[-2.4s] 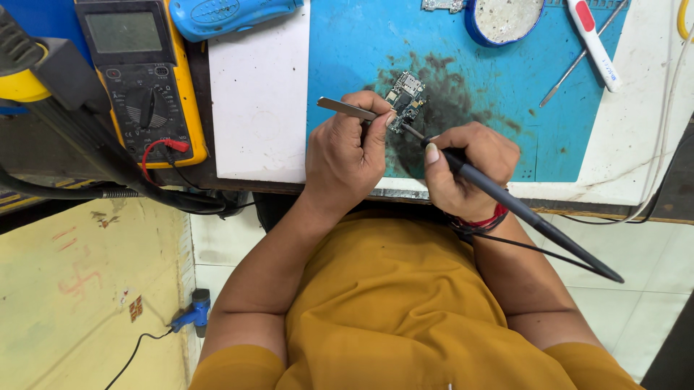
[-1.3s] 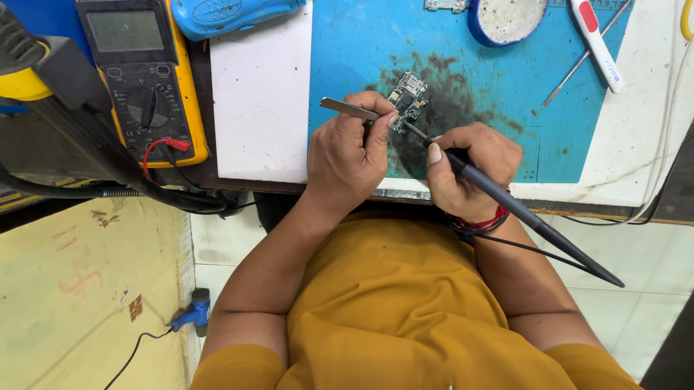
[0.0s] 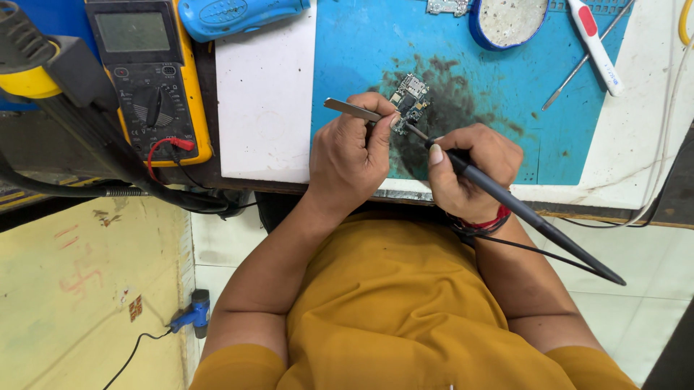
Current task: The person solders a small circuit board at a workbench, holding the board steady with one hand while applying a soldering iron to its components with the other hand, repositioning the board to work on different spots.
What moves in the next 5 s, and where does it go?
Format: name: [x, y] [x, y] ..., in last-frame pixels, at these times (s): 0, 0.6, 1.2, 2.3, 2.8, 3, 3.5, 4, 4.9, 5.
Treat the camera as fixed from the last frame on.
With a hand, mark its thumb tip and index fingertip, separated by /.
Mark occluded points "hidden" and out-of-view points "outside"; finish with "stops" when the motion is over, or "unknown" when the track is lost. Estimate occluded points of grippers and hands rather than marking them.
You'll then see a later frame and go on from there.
dark gray soldering iron: [499, 194] [497, 195] [498, 195] [499, 195] [500, 196] [474, 189] [426, 195] [470, 173] [495, 195] [495, 195]
metal tweezers: [358, 112] [358, 112] [358, 112] [360, 112] [359, 113] [352, 111] [348, 103] [345, 102] [358, 113] [359, 113]
right hand: [435, 144]/[445, 147] [433, 147]/[442, 149] [434, 147]/[443, 150] [435, 147]/[443, 149] [444, 144]/[449, 146] [442, 142]/[444, 126] [400, 162]/[402, 139] [445, 153]/[484, 111] [437, 149]/[445, 152] [438, 150]/[445, 153]

